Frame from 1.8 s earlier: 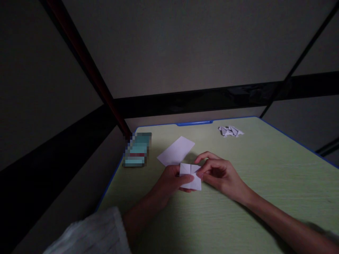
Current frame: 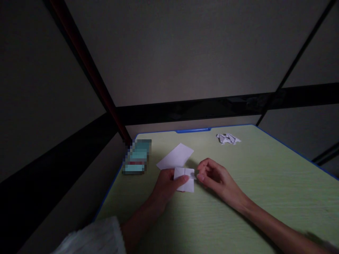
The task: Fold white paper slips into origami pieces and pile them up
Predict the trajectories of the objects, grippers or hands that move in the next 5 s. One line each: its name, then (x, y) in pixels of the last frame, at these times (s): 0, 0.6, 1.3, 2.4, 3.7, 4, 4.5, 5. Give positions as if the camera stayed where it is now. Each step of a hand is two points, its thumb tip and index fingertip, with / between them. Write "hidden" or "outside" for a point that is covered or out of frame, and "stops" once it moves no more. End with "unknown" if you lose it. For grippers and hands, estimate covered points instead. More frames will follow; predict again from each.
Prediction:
left hand: (191, 176)/(189, 180) (192, 177)/(191, 182) (194, 180)/(195, 187) (194, 179)/(194, 184) (193, 181)/(194, 188) (190, 180)/(196, 185) (190, 179)/(192, 186) (191, 182)/(192, 188)
right hand: (198, 175)/(200, 172) (193, 179)/(198, 185) (196, 183)/(198, 187) (195, 182)/(198, 186) (192, 180)/(200, 187) (191, 180)/(200, 186) (192, 178)/(198, 187) (190, 182)/(197, 189)

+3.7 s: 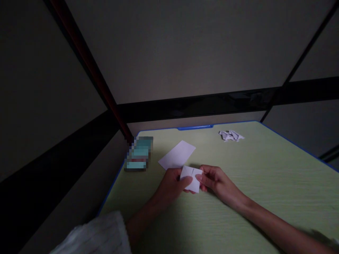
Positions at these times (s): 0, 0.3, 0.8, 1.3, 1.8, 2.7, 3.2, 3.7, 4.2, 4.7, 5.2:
left hand: (195, 178)/(196, 184) (191, 176)/(197, 182) (192, 176)/(194, 183) (193, 179)/(194, 185) (191, 175)/(193, 179) (193, 184)/(191, 189) (194, 182)/(189, 191) (192, 178)/(187, 190) (193, 180)/(187, 191) (193, 179)/(191, 191) (193, 178)/(188, 189)
right hand: (194, 177)/(201, 184) (193, 177)/(202, 183) (193, 175)/(200, 183) (191, 179)/(198, 186) (193, 175)/(199, 184) (196, 181)/(197, 182) (193, 177)/(196, 180) (193, 177)/(196, 178) (193, 174)/(196, 178) stops

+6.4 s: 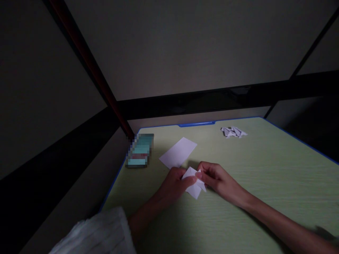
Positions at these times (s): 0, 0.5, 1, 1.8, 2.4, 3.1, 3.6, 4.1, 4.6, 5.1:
folded white origami paper: (194, 182) (194, 186) (194, 185) (191, 181) (190, 170) (192, 178) (193, 175) (193, 179) (192, 176) (190, 177)
left hand: (197, 178)/(192, 187) (196, 180)/(194, 188) (194, 182)/(193, 189) (196, 179)/(194, 186) (192, 166)/(191, 169) (196, 179)/(192, 183) (196, 176)/(195, 181) (197, 181)/(196, 183) (198, 177)/(196, 180) (196, 177)/(195, 178)
right hand: (193, 174)/(202, 181) (196, 175)/(203, 185) (197, 173)/(203, 183) (195, 173)/(201, 185) (194, 179)/(201, 186) (196, 174)/(196, 169) (195, 172)/(199, 173) (196, 175)/(202, 181) (198, 172)/(201, 175) (196, 176)/(205, 182)

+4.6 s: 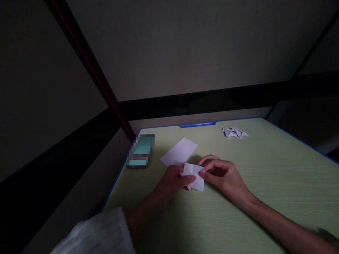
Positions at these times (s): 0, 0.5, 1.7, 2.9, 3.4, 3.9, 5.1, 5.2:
right hand: (199, 173)/(202, 175) (198, 177)/(206, 183) (199, 181)/(204, 186) (199, 178)/(206, 180) (195, 173)/(203, 179) (196, 171)/(205, 180) (194, 176)/(204, 182) (194, 176)/(204, 181)

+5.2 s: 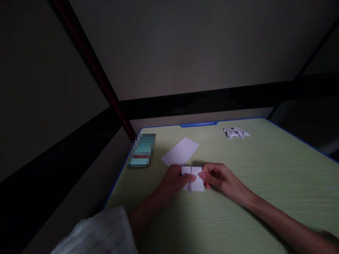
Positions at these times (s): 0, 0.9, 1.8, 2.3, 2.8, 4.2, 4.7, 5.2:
folded white origami paper: (192, 179) (194, 180) (195, 184) (195, 182) (191, 178) (196, 178) (196, 184) (197, 182)
left hand: (196, 178)/(199, 180) (196, 178)/(197, 186) (192, 184)/(196, 190) (199, 181)/(199, 187) (196, 177)/(194, 182) (197, 177)/(197, 182) (196, 184)/(195, 188) (199, 181)/(196, 188)
right hand: (195, 176)/(206, 181) (202, 181)/(208, 186) (202, 183)/(207, 188) (199, 184)/(208, 188) (205, 177)/(204, 185) (202, 174)/(201, 174) (201, 180)/(200, 181) (199, 174)/(200, 175)

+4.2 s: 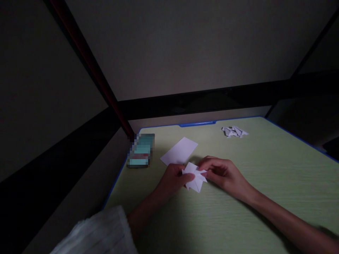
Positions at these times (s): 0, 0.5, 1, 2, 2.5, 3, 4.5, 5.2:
left hand: (196, 176)/(195, 181) (195, 183)/(194, 187) (197, 180)/(195, 186) (199, 178)/(195, 185) (197, 175)/(191, 185) (196, 173)/(191, 184) stops

